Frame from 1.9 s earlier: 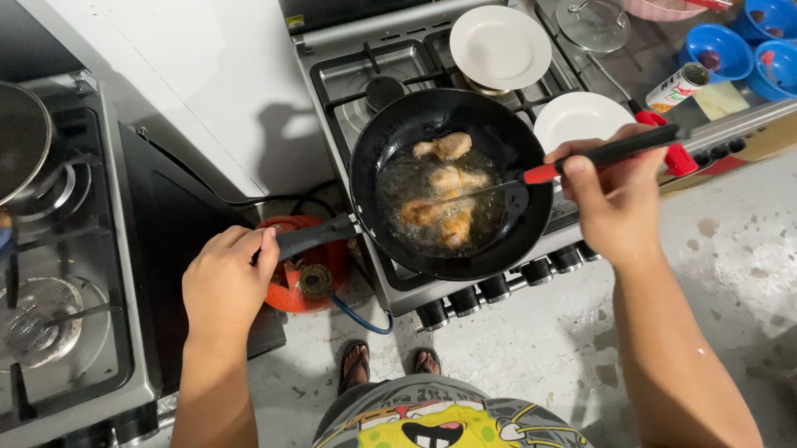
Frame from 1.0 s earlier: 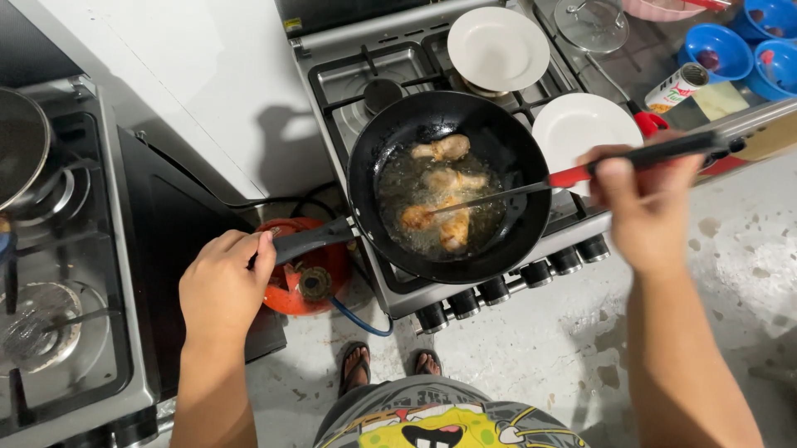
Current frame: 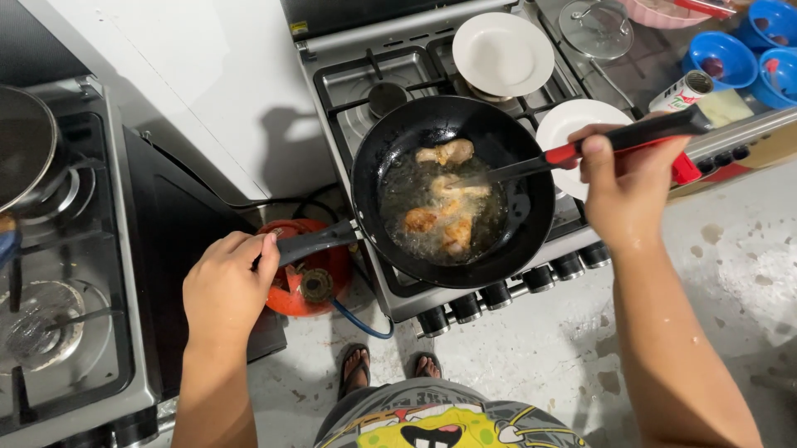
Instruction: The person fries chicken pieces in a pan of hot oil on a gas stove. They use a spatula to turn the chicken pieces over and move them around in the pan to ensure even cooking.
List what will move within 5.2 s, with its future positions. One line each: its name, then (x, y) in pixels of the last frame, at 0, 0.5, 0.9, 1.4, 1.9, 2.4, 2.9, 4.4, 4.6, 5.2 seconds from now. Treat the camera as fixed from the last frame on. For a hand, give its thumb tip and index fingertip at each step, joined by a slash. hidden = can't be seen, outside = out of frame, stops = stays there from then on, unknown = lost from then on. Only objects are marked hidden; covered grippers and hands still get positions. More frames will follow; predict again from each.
knife with red and black handle: (573, 152) (590, 159) (606, 162) (592, 165) (618, 172) (608, 174) (609, 177) (605, 172) (605, 168) (591, 173)
right hand: (595, 142)/(637, 136) (623, 153)/(666, 144) (640, 146)/(688, 140) (613, 156)/(662, 148) (650, 170)/(703, 154) (629, 165)/(683, 153) (635, 173)/(683, 162) (631, 166)/(683, 154) (632, 160)/(684, 150) (613, 169)/(665, 155)

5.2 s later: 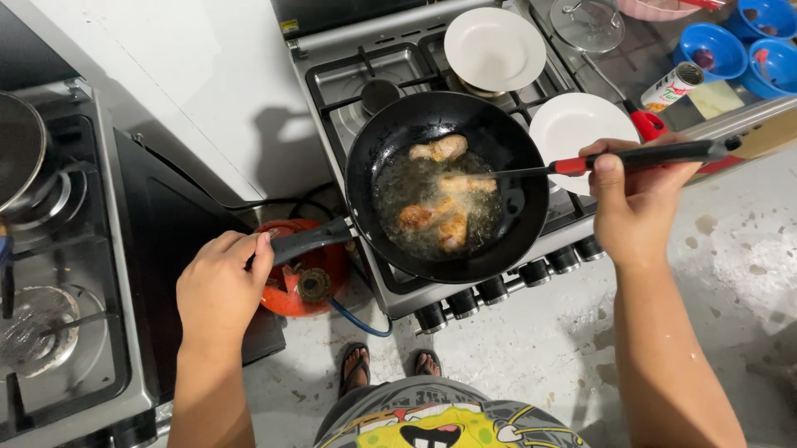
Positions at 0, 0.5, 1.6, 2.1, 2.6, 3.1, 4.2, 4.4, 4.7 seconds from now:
knife with red and black handle: (583, 164) (605, 167) (591, 168) (601, 173) (586, 171) (602, 188) (599, 199) (590, 203) (618, 203)
right hand: (605, 160)/(656, 145) (635, 166)/(691, 146) (614, 162)/(681, 142) (630, 163)/(699, 144) (607, 170)/(663, 149) (637, 184)/(690, 171) (617, 199)/(665, 193) (599, 201)/(655, 187) (648, 205)/(695, 200)

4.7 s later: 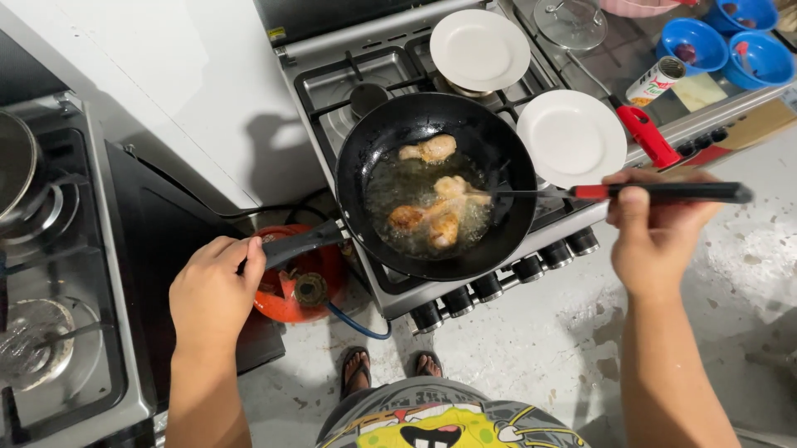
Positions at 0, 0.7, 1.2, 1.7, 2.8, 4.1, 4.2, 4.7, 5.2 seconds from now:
knife with red and black handle: (600, 192) (567, 194) (564, 195) (564, 195) (564, 232) (566, 189) (576, 181) (574, 155) (574, 157)
chicken drumstick: (457, 190) (439, 185) (446, 181) (445, 180) (445, 186) (450, 170) (451, 170) (445, 168) (438, 178)
right hand: (630, 192)/(674, 184) (581, 196)/(625, 189) (577, 199)/(618, 189) (579, 199)/(621, 190) (584, 263)/(623, 245) (592, 198)/(629, 195) (605, 189)/(641, 184) (609, 152)/(636, 147) (615, 150)/(642, 129)

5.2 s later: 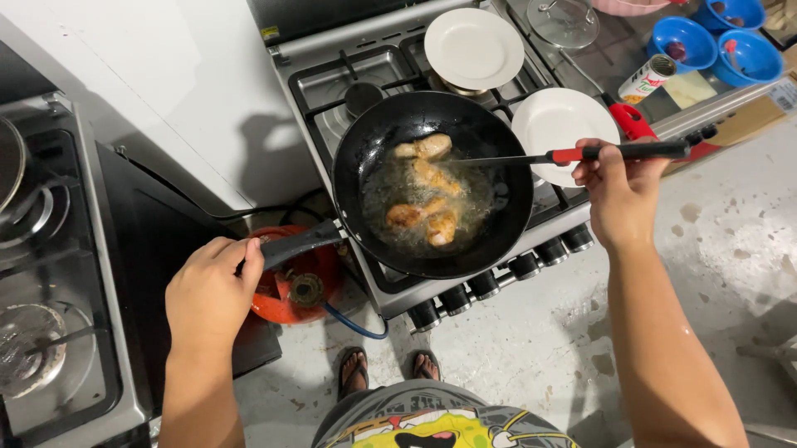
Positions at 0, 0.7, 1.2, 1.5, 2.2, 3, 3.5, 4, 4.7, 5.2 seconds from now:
knife with red and black handle: (568, 156) (541, 180) (515, 173) (502, 175) (516, 186) (531, 190) (564, 196) (588, 206) (575, 193) (594, 186)
chicken drumstick: (435, 177) (433, 176) (434, 179) (432, 179) (436, 178) (436, 173) (453, 185) (460, 193) (460, 168) (461, 174)
right hand: (608, 149)/(634, 128) (564, 179)/(602, 185) (525, 168)/(555, 169) (508, 176)/(506, 171) (523, 191)/(548, 190) (538, 193)/(569, 193) (585, 197)/(629, 193) (613, 207)/(665, 200) (595, 202)/(622, 194) (620, 183)/(670, 176)

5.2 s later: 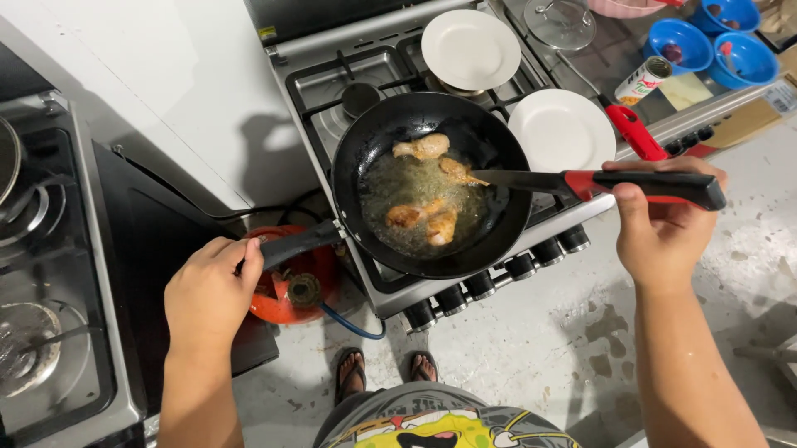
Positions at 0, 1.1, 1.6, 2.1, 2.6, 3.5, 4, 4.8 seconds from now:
knife with red and black handle: (593, 184) (608, 176) (637, 177) (581, 188) (554, 195) (557, 225) (556, 253) (578, 239)
chicken drumstick: (460, 173) (467, 190) (461, 190) (459, 191) (456, 192) (466, 200) (472, 206) (472, 206)
right hand: (618, 181)/(668, 174) (649, 164)/(677, 156) (708, 166)/(735, 164) (616, 185)/(652, 178) (574, 197)/(604, 190) (581, 236)/(610, 225) (578, 272)/(610, 264) (605, 254)/(642, 250)

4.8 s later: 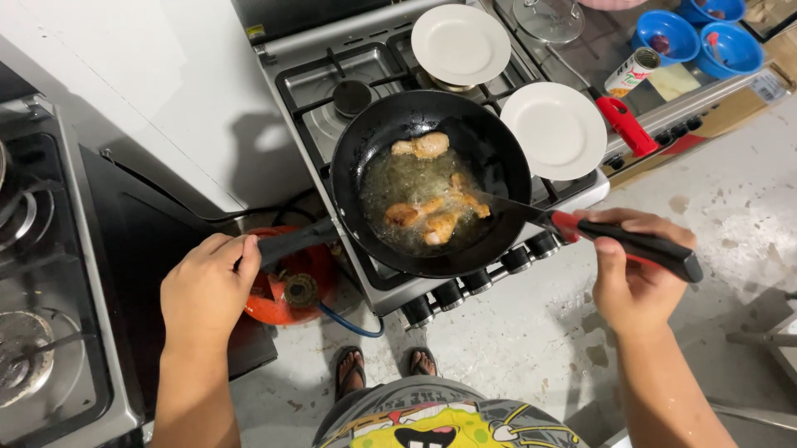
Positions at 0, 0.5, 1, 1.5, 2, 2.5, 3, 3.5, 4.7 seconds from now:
knife with red and black handle: (573, 225) (554, 228) (575, 235) (551, 238) (558, 249) (575, 233) (561, 206) (549, 200) (534, 232)
chicken drumstick: (467, 195) (465, 196) (468, 196) (464, 196) (467, 198) (467, 192) (461, 188) (450, 162) (429, 179)
right hand: (600, 238)/(635, 234) (570, 236)/(603, 227) (594, 246)/(632, 240) (562, 251)/(594, 240) (566, 264)/(600, 251) (594, 256)/(624, 242) (587, 223)/(614, 216) (565, 214)/(592, 200) (550, 255)/(571, 240)

